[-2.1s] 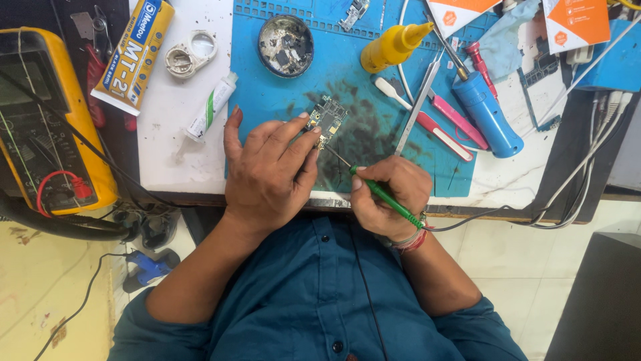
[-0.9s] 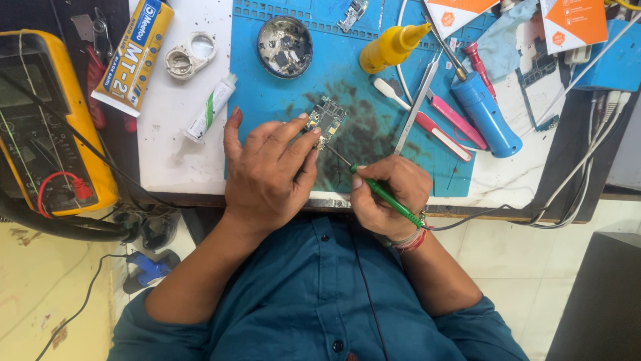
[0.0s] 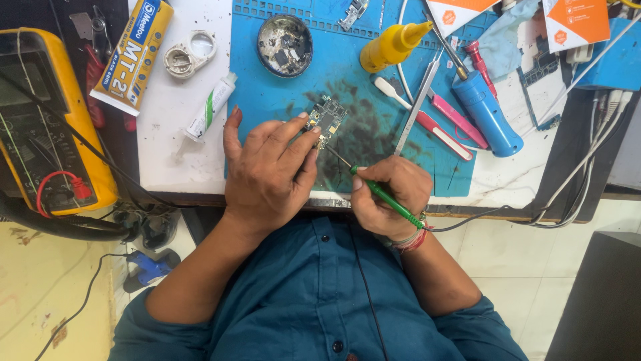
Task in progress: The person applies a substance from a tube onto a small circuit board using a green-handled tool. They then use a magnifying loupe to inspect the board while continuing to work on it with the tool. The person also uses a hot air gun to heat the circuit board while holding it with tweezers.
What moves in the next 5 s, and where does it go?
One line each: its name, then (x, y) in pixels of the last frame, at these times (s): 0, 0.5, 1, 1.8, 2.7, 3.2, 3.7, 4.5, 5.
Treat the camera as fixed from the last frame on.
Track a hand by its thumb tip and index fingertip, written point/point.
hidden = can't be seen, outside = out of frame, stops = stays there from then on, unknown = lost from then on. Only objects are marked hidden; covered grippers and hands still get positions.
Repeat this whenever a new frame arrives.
green-handled soldering iron: (381, 192) (381, 192) (381, 192) (379, 194) (394, 176) (381, 192) stops
right hand: (360, 176)/(367, 174) (360, 176)/(367, 174) (359, 176)/(365, 173) (358, 177)/(365, 173) (377, 162)/(388, 155) (359, 173)/(367, 174) stops

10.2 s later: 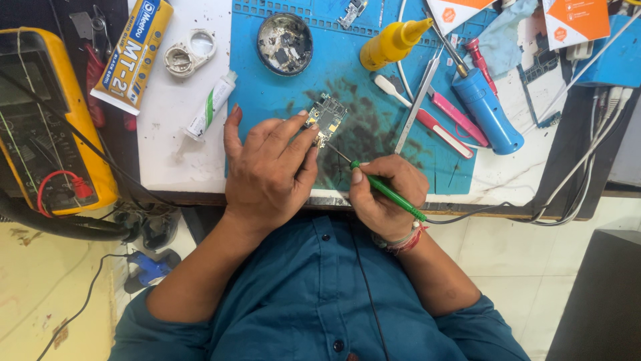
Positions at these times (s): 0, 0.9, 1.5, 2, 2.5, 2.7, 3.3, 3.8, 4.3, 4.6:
green-handled soldering iron: (381, 187) (382, 187) (382, 187) (381, 187) (380, 188) (380, 187) (382, 186) (382, 187) (380, 191) (394, 179)
right hand: (358, 169)/(367, 170) (359, 169)/(370, 171) (359, 168)/(371, 170) (358, 169)/(369, 172) (358, 170)/(366, 172) (357, 170)/(368, 172) (358, 169)/(368, 170) (359, 169)/(368, 170) (359, 171)/(367, 172) (378, 162)/(386, 156)

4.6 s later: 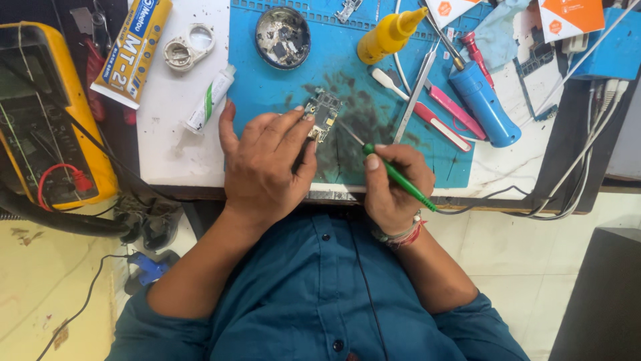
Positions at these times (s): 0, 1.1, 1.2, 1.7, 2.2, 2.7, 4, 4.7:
small circuit board: (320, 116) (319, 129) (317, 132) (316, 142) (315, 142) (315, 141) (312, 132) (310, 125)
green-handled soldering iron: (391, 170) (393, 164) (391, 164) (382, 165) (382, 164) (382, 159) (419, 175) (390, 181)
left hand: (312, 146)/(309, 119) (325, 156)/(314, 126) (324, 161)/(315, 129) (320, 172)/(317, 138) (319, 172)/(316, 138) (318, 172)/(316, 138) (317, 153)/(307, 127) (311, 151)/(307, 129)
right hand: (374, 154)/(382, 148) (376, 152)/(384, 141) (374, 151)/(381, 142) (364, 150)/(370, 145) (363, 148)/(369, 144) (364, 146)/(370, 139) (404, 160)/(413, 149) (373, 165)/(380, 162)

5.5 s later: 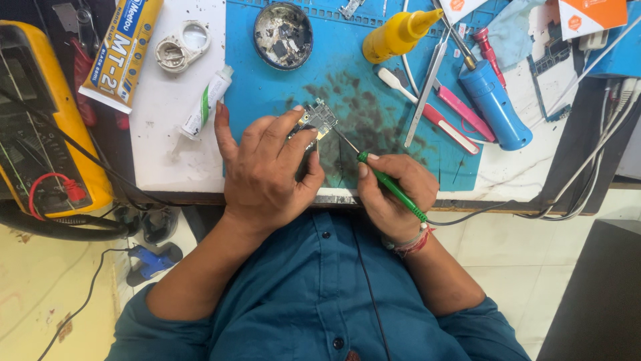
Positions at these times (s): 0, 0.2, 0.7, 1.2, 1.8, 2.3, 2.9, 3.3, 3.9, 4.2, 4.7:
small circuit board: (314, 124) (315, 124) (315, 123) (315, 123) (315, 122) (268, 142) (453, 195) (425, 155) (387, 109) (394, 112) (409, 111)
green-handled soldering iron: (383, 178) (383, 177) (382, 178) (382, 177) (381, 178) (354, 194) (483, 253) (500, 217) (507, 170) (504, 172) (486, 171)
right hand: (362, 164)/(372, 160) (363, 163)/(372, 160) (362, 163)/(372, 159) (361, 163)/(371, 159) (362, 163)/(370, 159) (328, 185)/(332, 175) (470, 238)/(481, 236) (476, 199)/(487, 192) (488, 164)/(500, 153) (487, 166)/(498, 157) (460, 154)/(473, 149)

